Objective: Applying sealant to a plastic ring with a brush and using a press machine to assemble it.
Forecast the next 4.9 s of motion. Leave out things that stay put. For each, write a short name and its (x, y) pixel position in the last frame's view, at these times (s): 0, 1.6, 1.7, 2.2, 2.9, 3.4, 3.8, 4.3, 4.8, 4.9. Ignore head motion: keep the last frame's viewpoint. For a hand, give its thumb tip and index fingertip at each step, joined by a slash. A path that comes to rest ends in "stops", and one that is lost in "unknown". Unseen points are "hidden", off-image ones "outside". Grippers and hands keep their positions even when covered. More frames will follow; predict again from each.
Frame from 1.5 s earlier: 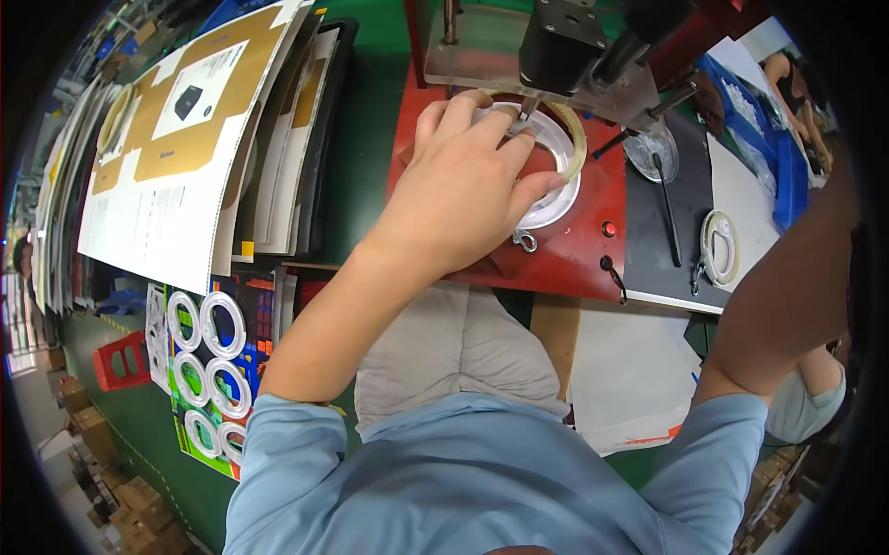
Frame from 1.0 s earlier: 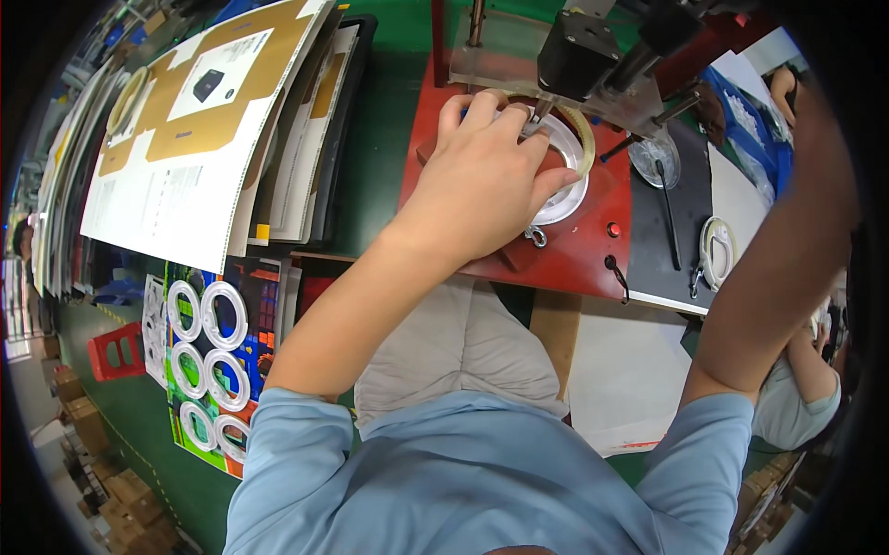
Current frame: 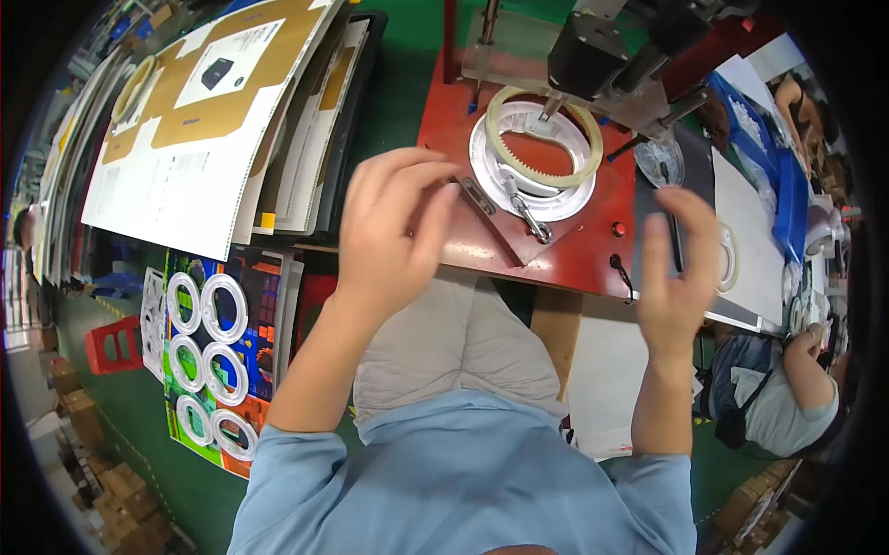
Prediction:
cream toothed ring with metal clasp: (543, 137) (539, 138) (539, 139) (537, 137) (536, 138) (539, 139) (546, 148) (535, 159) stops
left hand: (460, 203)/(461, 172) (531, 198)/(535, 188) (531, 196)/(534, 188) (533, 195)/(537, 182) (491, 196)/(495, 185) (479, 210)/(497, 195) (479, 222)/(499, 197) (478, 183)/(474, 166) (490, 147)/(495, 127) (490, 147)/(496, 128)
right hand: (659, 226)/(671, 198) (571, 188)/(564, 170) (571, 189)/(563, 171) (570, 188)/(563, 171) (551, 191)/(546, 172) (558, 197)/(555, 176) (552, 209)/(546, 186) (527, 212)/(526, 193) (535, 219)/(525, 193) (536, 220)/(525, 192)

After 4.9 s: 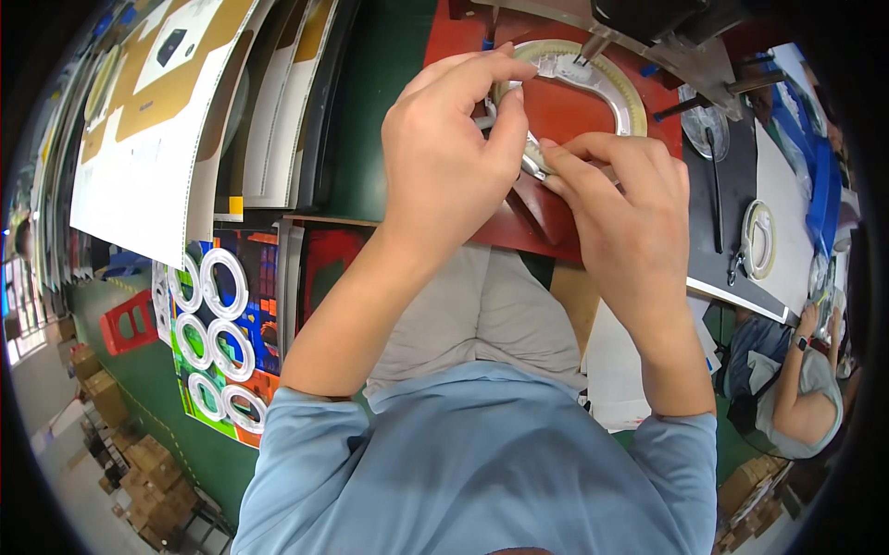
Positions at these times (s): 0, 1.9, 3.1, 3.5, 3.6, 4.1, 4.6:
cream toothed ring with metal clasp: (572, 111) (539, 235) (789, 258) stops
white plastic ring housing: (569, 115) (540, 242) (789, 258) stops
white plastic ring housing: (224, 286) (224, 286) (225, 279) (271, 297) (315, 343) (571, 112) (568, 109)
left hand: (514, 94)/(520, 71) (501, 360)/(506, 289) (259, 295)/(241, 276) (260, 301)/(249, 263) (309, 349)/(313, 280) (557, 190)/(583, 178) (240, 122)/(244, 60)

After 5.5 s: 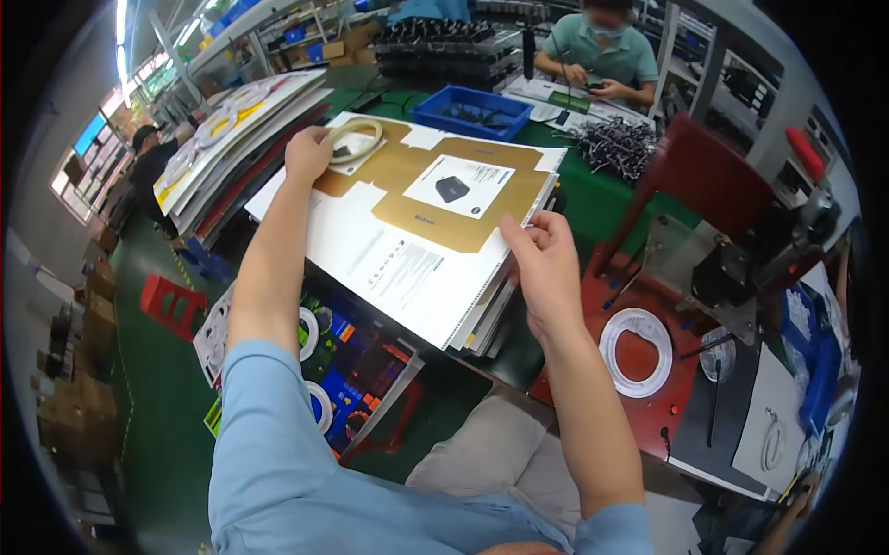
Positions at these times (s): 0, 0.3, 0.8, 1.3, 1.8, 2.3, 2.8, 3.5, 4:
cream toothed ring with metal clasp: (351, 142) (354, 128) (417, 302) (484, 459) (528, 476) (611, 483) (630, 460) (596, 427) (598, 460)
white and gold cardboard sheet: (421, 222) (427, 229) (616, 457) outside (635, 516) (655, 512) stops
black brush: (715, 405) (715, 405) (715, 405) (715, 405) (715, 405) (715, 405) (715, 405) (732, 367) (728, 390)
left hand: (329, 140)/(327, 132) (331, 125)/(329, 113) (398, 274)/(406, 240) (519, 430)/(521, 414) (533, 455)/(546, 435) (568, 479)/(586, 455) (573, 460)/(591, 435) (565, 429)/(575, 403) (568, 430)/(592, 406)
right hand: (504, 217)/(513, 219) (533, 247)/(530, 233) (697, 553)/(705, 535) outside (614, 548)/(616, 554) (630, 495)/(631, 486) (658, 476)/(668, 450) (734, 384)/(736, 386) (733, 418)/(726, 414)

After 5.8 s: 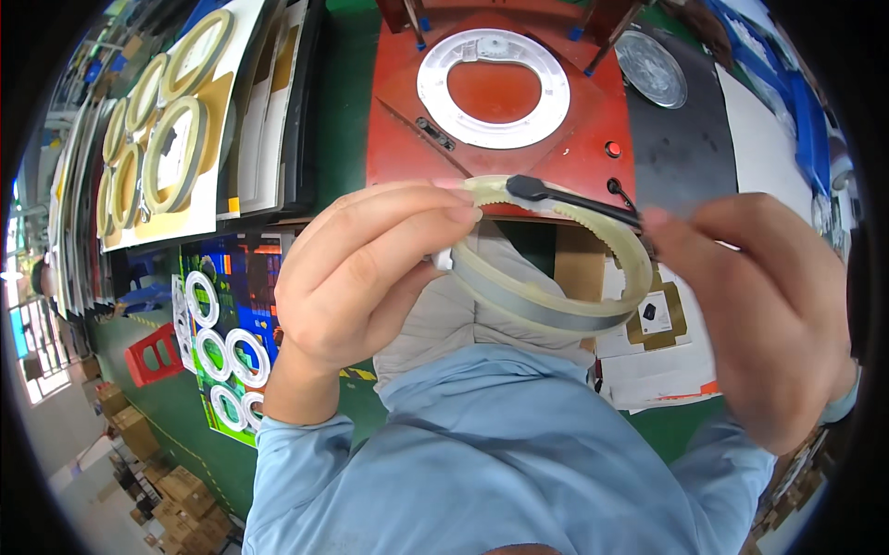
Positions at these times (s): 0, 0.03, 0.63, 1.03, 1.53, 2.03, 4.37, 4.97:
cream toothed ring with metal clasp: (549, 255) (544, 256) (534, 293) (566, 316) (518, 276) (478, 210) (480, 62) (495, 60)
black brush: (583, 203) (588, 196) (595, 215) (633, 319) (700, 122) (676, 127) stops
left hand: (444, 262)/(448, 214) (443, 261)/(447, 213) (406, 269)/(420, 232) (497, 315)/(526, 306) (411, 280)/(442, 249) (375, 226)/(374, 182) (513, 107)/(483, 65) (409, 137)/(399, 108)
right hand: (659, 277)/(655, 220) (666, 274)/(670, 221) (686, 269)/(678, 230) (689, 322)/(682, 283) (730, 163)/(711, 140) (687, 146)/(694, 138) unknown

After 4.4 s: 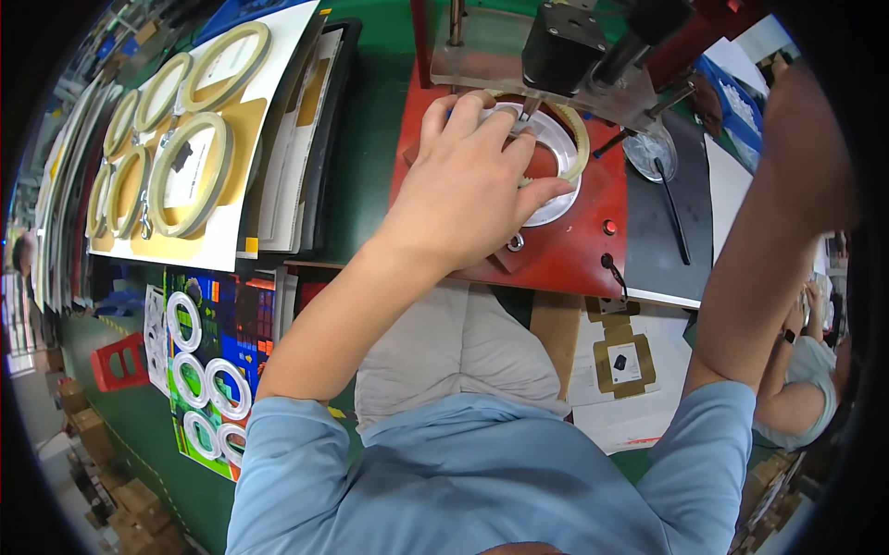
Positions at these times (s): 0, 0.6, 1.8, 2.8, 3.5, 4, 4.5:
cream toothed ring with metal clasp: (533, 140) (550, 144) (544, 144) (541, 146) (546, 153) (538, 164) (543, 164)
left hand: (552, 188)/(533, 140) (454, 200)/(450, 170) (527, 208)/(530, 193) (487, 213)/(493, 203) (471, 232)/(490, 201) (478, 193)/(472, 170) (489, 149)/(492, 126)
right hand: (791, 117)/(793, 104) (672, 248)/(685, 220) (584, 201)/(578, 181) (564, 207)/(563, 190) (565, 218)/(560, 197) (544, 226)/(539, 207) (545, 231)/(537, 205)

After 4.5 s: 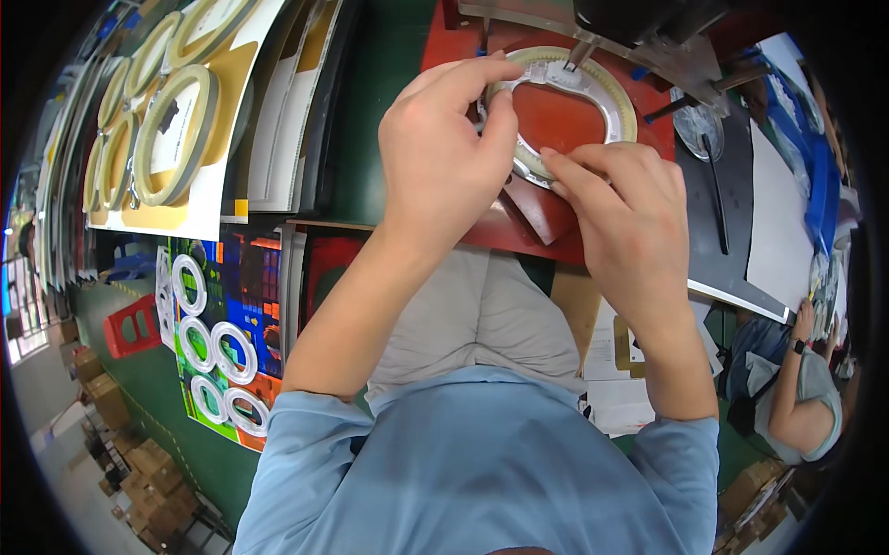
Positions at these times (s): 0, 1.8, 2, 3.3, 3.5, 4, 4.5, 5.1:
white plastic ring housing: (558, 119) (541, 184) (542, 233) (772, 269) (787, 273) stops
cream toothed ring with metal clasp: (561, 117) (534, 178) (544, 231) (768, 267) (787, 273) stops
white plastic ring housing: (233, 352) (233, 352) (233, 352) (230, 355) (239, 345) (499, 225) (556, 123) (554, 118)
cream toothed ring with metal clasp: (175, 135) (175, 135) (175, 135) (175, 135) (175, 135) (175, 135) (175, 135) (204, 125)
left hand: (503, 95)/(505, 71) (510, 251)/(505, 190) (496, 334)/(493, 268) (259, 346)/(237, 351) (268, 344)/(256, 345) (463, 297)/(468, 250) (511, 190)/(523, 145) (155, 117)/(146, 121)

